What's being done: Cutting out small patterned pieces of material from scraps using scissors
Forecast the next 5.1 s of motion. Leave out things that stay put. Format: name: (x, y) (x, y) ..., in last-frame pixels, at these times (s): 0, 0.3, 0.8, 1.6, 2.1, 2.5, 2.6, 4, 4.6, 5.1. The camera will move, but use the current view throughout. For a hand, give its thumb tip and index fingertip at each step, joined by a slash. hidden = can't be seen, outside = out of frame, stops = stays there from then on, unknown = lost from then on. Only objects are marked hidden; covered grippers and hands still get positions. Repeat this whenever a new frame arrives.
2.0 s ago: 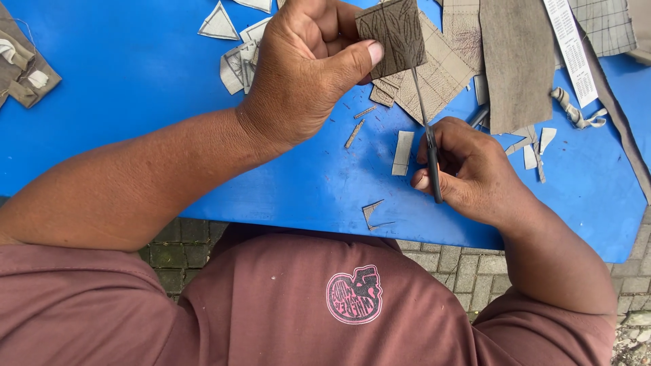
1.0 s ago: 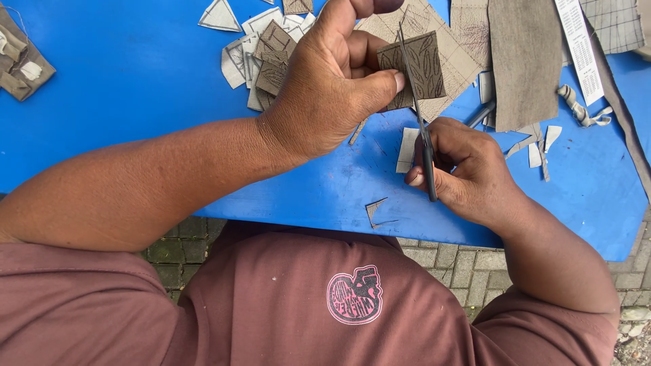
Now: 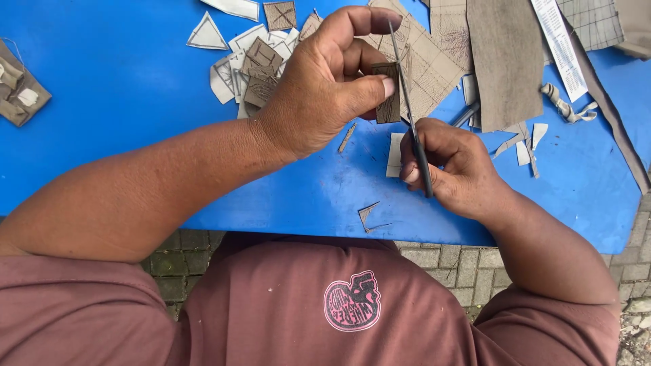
black and orange scissors: (412, 124) (415, 119) (413, 125) (406, 123) (434, 112) (424, 120) (426, 117) (436, 107) (431, 114) (424, 114)
small brown leaf-patterned piece: (387, 91) (378, 81) (377, 79) (384, 85) hidden hidden hidden hidden hidden hidden
small brown patterned offcut: hidden hidden hidden hidden (365, 111) (373, 105) (373, 101) (373, 57) (363, 61) (380, 41)
left hand: (387, 85)/(396, 28) (385, 71)/(383, 57) (389, 74)/(387, 73) (380, 96)/(366, 105) (325, 114)/(312, 110) (366, 118)/(354, 99) (344, 95)/(346, 101) (357, 54)/(372, 50) (339, 93)/(373, 59) (374, 53)/(374, 42)
right hand: (399, 170)/(410, 174) (403, 159)/(412, 169) (405, 174)/(419, 173) (398, 173)/(430, 170) (417, 154)/(436, 159) (405, 158)/(437, 163) (406, 157)/(432, 162) (420, 151)/(431, 157) (415, 160)/(432, 159) (408, 165)/(436, 154)

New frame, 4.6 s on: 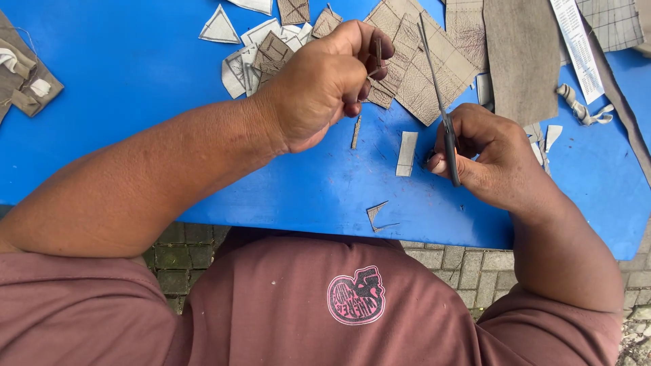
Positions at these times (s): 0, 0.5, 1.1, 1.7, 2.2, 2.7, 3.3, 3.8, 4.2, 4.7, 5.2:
black and orange scissors: (444, 114) (437, 115) (429, 114) (426, 117) (439, 106) (457, 87) (454, 78) (455, 78) (454, 83) (470, 71) (537, 57)
small brown patterned offcut: (376, 59) (395, 39) (402, 58) (403, 65) (405, 71) hidden hidden hidden hidden hidden hidden
long brown patterned strip: (399, 61) (399, 61) (399, 61) (399, 61) (399, 61) (399, 61) (399, 61) (399, 61) (399, 61) (416, 51) (413, 27)
left hand: (352, 91)/(387, 57) (389, 51)/(389, 40) (401, 71)/(404, 61) (405, 71)/(404, 67) (402, 76)/(409, 70) (336, 38)/(312, 24) (305, 39)/(305, 21) (281, 94)/(294, 96) (320, 82)/(324, 81) (407, 70)/(393, 56) (440, 8)/(453, 3)
right hand: (426, 161)/(443, 160) (418, 166)/(447, 155) (411, 163)/(451, 163) (410, 165)/(443, 158) (426, 152)/(433, 159) (430, 134)/(477, 132) (449, 123)/(478, 115) (438, 118)/(476, 111) (440, 121)/(475, 116) (446, 116)/(475, 111) (507, 99)/(494, 96)

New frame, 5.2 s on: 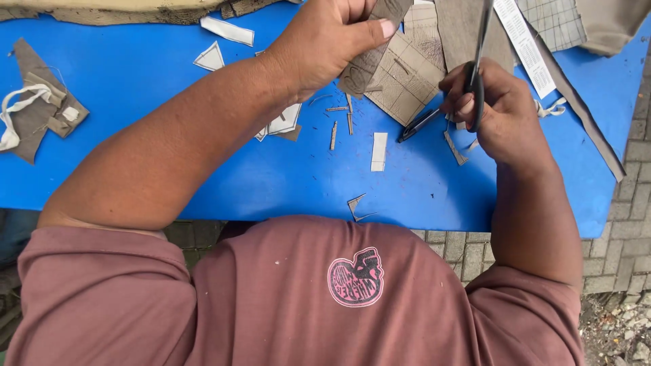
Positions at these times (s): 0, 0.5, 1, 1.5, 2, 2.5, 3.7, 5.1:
black and orange scissors: (477, 61) (416, 98) (408, 109) (405, 106) (419, 102) (406, 111) (403, 112) (415, 108)
long brown patterned strip: (372, 43) (368, 67) (380, 58) (376, 72) (362, 65) (370, 79) (373, 66) (362, 64)
left hand: (390, 28)/(402, 22) (376, 60)/(383, 62) (383, 65)/(381, 73) (390, 75)/(387, 86) (363, 70)/(376, 61) (376, 77)/(377, 78) (374, 77)/(375, 82) (363, 74)/(378, 69)
right hand: (455, 97)/(449, 95) (407, 139)/(423, 127) (402, 149)/(421, 134) (396, 146)/(418, 138) (407, 146)/(422, 141) (398, 148)/(426, 136) (394, 146)/(417, 146) (401, 140)/(419, 143)

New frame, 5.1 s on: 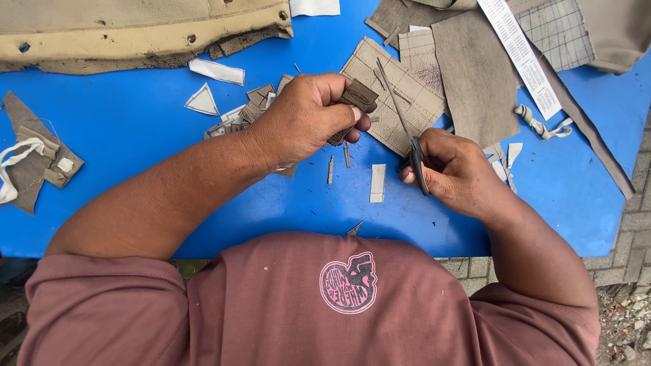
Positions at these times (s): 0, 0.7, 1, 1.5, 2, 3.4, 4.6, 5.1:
black and orange scissors: (411, 139) (401, 147) (398, 149) (394, 149) (405, 140) (390, 142) (441, 103) (437, 100)
long brown patterned strip: (354, 105) (371, 102) (374, 107) (371, 117) (355, 92) (378, 101) (380, 88) hidden
left hand: (355, 114)/(371, 108) (368, 115)/(368, 121) (367, 121)/(370, 127) (364, 123)/(373, 132) (348, 100)/(369, 94) (377, 107)/(373, 76) (370, 86)/(375, 80) (367, 75)/(392, 60)
right hand: (398, 174)/(416, 174) (392, 186)/(415, 173) (389, 186)/(412, 177) (388, 188)/(416, 180) (394, 181)/(411, 179) (379, 182)/(394, 183) (422, 135)/(453, 141) (421, 133)/(453, 139)

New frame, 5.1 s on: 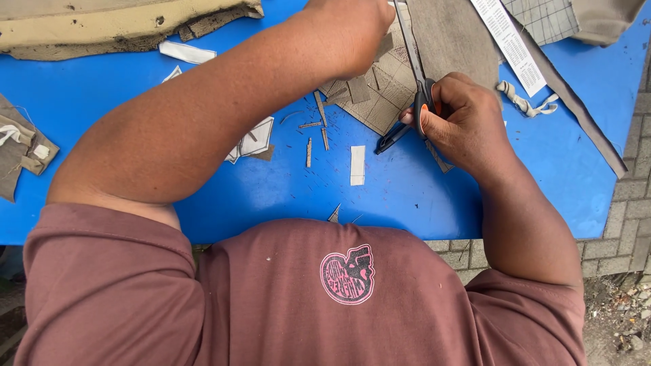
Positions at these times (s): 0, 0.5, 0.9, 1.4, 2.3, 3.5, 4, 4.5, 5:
black and orange scissors: (419, 77) (418, 77) (421, 71) (440, 63) (442, 63) (514, 34) (488, 36) (492, 34) (488, 45)
beige grid-marked sheet: (378, 85) (378, 85) (372, 73) (344, 101) stops
large brown sheet with plant drawings: (403, 33) (403, 33) (403, 33) (403, 33) (403, 33) (403, 33) (405, 42) (391, 38) (397, 66)
left hand: (351, 56)/(375, 40) (369, 45)/(384, 32) (382, 30)/(389, 15) (379, 99)/(407, 110) (289, 74)/(303, 60) (367, 68)/(378, 34) (387, 13)/(402, 11) (357, 19)/outside (426, 53)/(423, 53)
right hand: (404, 113)/(436, 117) (404, 112)/(438, 114) (409, 109)/(440, 113) (418, 95)/(437, 103) (424, 95)/(436, 102) (493, 81)/(478, 64) (459, 67)/(462, 70) (463, 63)/(466, 69) (460, 82)/(458, 74)

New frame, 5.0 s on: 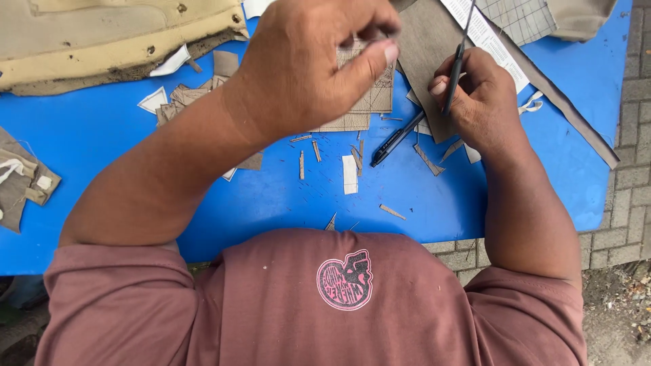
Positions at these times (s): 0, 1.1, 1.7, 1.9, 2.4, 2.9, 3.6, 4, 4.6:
black and orange scissors: (461, 47) (455, 43) (429, 78) (399, 103) (516, 71) (432, 126) (492, 72) (427, 108) (407, 132)
large brown sheet with plant drawings: (364, 76) (348, 73) (332, 10) (320, 9) (375, 69) (351, 135) (370, 105) (338, 55) (338, 65)
left hand: (392, 62)/(390, 61) (358, 78)/(360, 11) (317, 25)/outside (312, 32)/outside (346, 94)/(380, 81) (362, 129)/(323, 122) (355, 111)/(357, 112) (316, 57)/(326, 43) (309, 69)/(325, 51)
right hand: (438, 83)/(436, 77) (434, 84)/(432, 76) (408, 128)/(407, 120) (387, 155)/(385, 143) (426, 118)/(450, 77) (387, 138)/(402, 104) (419, 101)/(447, 69) (424, 165)/(431, 144) (414, 178)/(426, 165)

